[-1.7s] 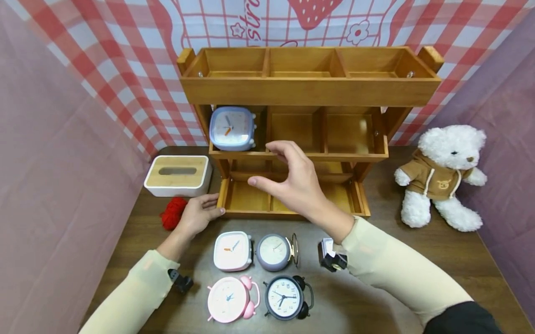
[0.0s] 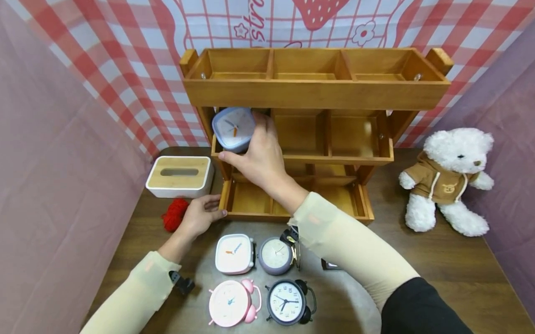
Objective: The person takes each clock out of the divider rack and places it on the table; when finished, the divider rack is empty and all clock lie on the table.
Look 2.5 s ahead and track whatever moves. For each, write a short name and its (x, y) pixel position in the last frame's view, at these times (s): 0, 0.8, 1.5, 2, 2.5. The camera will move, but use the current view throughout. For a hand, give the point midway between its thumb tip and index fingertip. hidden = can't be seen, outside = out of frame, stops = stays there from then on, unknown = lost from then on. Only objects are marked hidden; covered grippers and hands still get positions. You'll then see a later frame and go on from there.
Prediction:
blue square alarm clock: (234, 128) (235, 131) (293, 184) (334, 233) (353, 285)
right hand: (236, 132) (240, 133) (302, 188) (343, 237) (363, 285)

